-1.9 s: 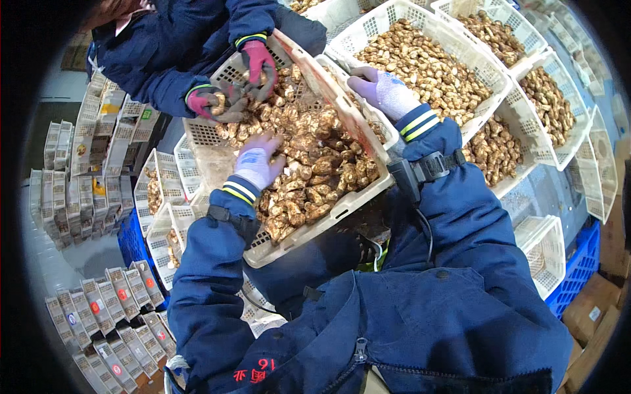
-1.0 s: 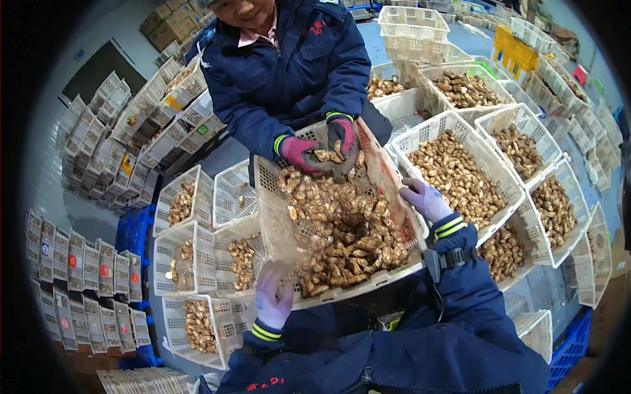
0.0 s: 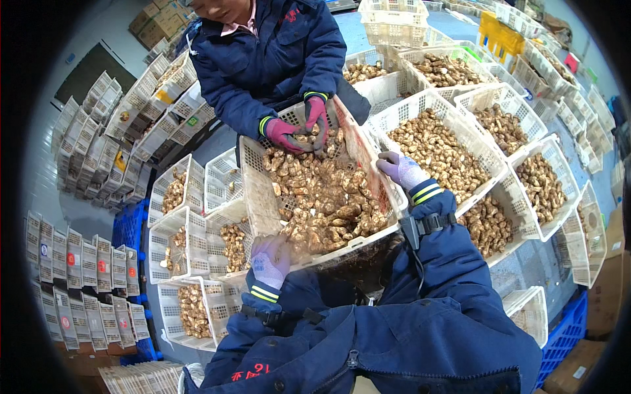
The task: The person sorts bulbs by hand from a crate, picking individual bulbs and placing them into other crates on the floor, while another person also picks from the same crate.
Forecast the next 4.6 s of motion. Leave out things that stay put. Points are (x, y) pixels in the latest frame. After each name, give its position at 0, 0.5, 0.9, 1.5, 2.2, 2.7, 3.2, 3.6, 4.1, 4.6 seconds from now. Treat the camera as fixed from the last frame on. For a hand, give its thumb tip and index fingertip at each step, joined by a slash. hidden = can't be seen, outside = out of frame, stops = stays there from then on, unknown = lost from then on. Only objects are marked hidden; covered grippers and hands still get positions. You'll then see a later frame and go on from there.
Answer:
small brown bulb: hidden hidden hidden hidden hidden hidden (289, 250) (293, 249) (278, 226) hidden
left hand: (283, 244)/(284, 238) (285, 243)/(284, 237) (288, 243)/(286, 238) (287, 243)/(287, 236) (198, 247)/(192, 241) (301, 244)/(299, 235) (296, 242)/(295, 234) (302, 240)/(300, 231) (289, 222)/(289, 212) (352, 192)/(357, 171)
right hand: (380, 162)/(381, 156) (380, 162)/(382, 156) (381, 164)/(382, 157) (381, 162)/(382, 155) (385, 167)/(382, 157) (376, 162)/(380, 154) (402, 143)/(398, 126) (402, 148)/(404, 139) (404, 134)/(406, 127) (398, 140)/(401, 134)

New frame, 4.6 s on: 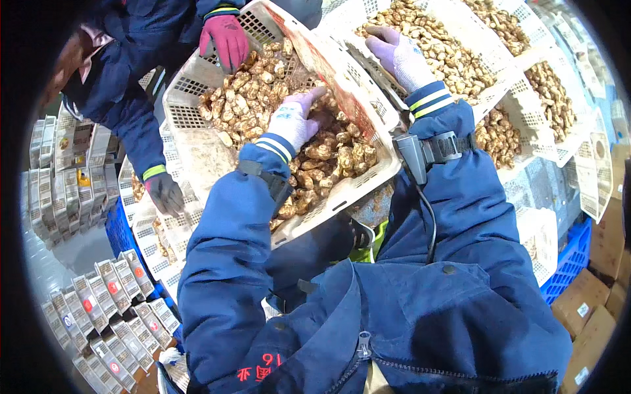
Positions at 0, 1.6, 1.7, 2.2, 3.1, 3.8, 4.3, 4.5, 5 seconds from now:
left hand: (318, 117)/(320, 88) (331, 189)/(351, 173) (329, 184)/(344, 163) (291, 214)/(309, 196) (308, 166)/(323, 149) (289, 189)/(304, 173) (294, 130)/(305, 115) (294, 141)/(309, 114) (256, 124)/(263, 107)
right hand: (369, 37)/(372, 30) (370, 44)/(372, 35) (370, 44)/(373, 34) (375, 46)/(370, 40) (374, 41)/(374, 34) (365, 47)/(362, 46) (366, 42)/(365, 37) (359, 49)/(357, 40) (368, 44)/(368, 37)

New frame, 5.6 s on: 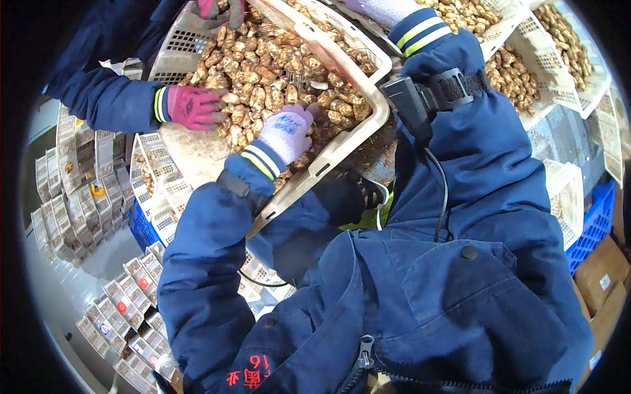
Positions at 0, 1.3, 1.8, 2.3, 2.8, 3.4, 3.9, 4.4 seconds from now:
handful of brown bulbs: hidden hidden hidden hidden hidden (295, 131) (227, 247) (222, 213)
left hand: (307, 137)/(314, 104) (298, 166)/(295, 146) (294, 147)/(305, 130) (301, 155)/(308, 140) (309, 151)/(316, 138) (291, 138)/(296, 122) (231, 241)/(215, 235) (205, 206)/(209, 202)

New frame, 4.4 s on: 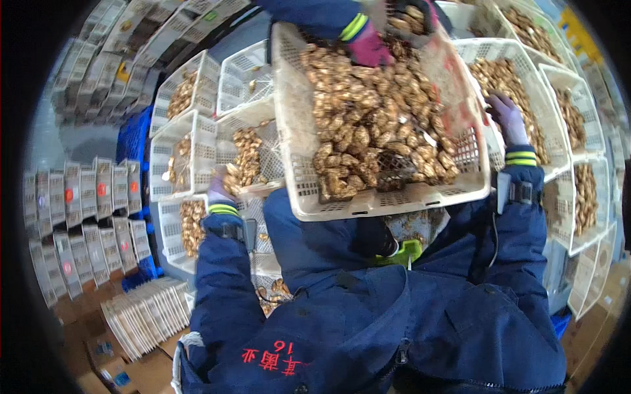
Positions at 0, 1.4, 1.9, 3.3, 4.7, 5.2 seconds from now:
white perforated crate with a few bulbs: (182, 156) (182, 156) (182, 156) (182, 156) (198, 156) (186, 159)
elongated brown bulb: hidden (407, 96) (339, 79) hidden hidden hidden
left hand: (221, 165)/(226, 163) (414, 100)/(415, 84) (353, 59)/(356, 60) (196, 189)/(183, 178) (194, 184)/(187, 172) (210, 190)/(213, 179)
right hand: (493, 96)/(487, 92) (499, 89)/(495, 84) (497, 89)/(493, 83) (502, 151)/(508, 142) (504, 152)/(512, 139) (507, 154)/(514, 144)

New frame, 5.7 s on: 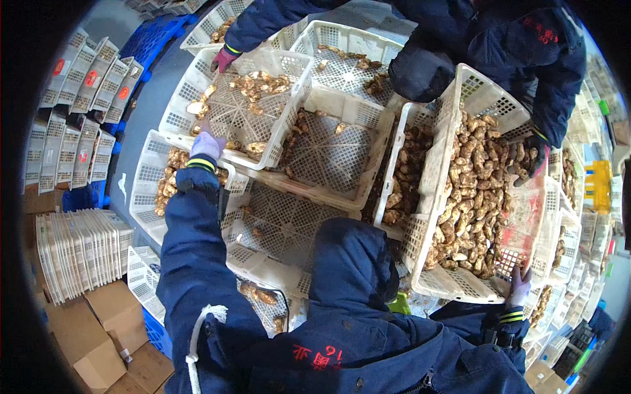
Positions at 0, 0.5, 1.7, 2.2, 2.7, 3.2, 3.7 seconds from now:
brown and cream bulb: hidden hidden (476, 274) (477, 286) (478, 290) (476, 268) (226, 151)
left hand: (221, 137)/(204, 117) (209, 130)/(199, 112) (476, 282)/(484, 264) (484, 292)/(489, 275) (481, 295)/(489, 281) (476, 274)/(481, 258) (235, 131)/(227, 124)

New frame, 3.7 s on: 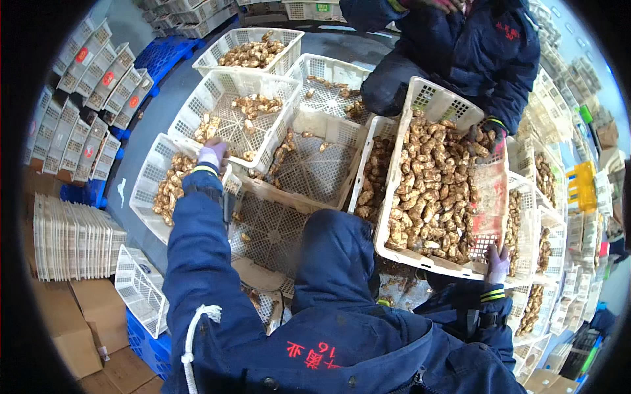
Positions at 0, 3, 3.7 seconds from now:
left hand: (234, 138)/(227, 133) (414, 229)/(419, 215) (415, 232)/(418, 217)

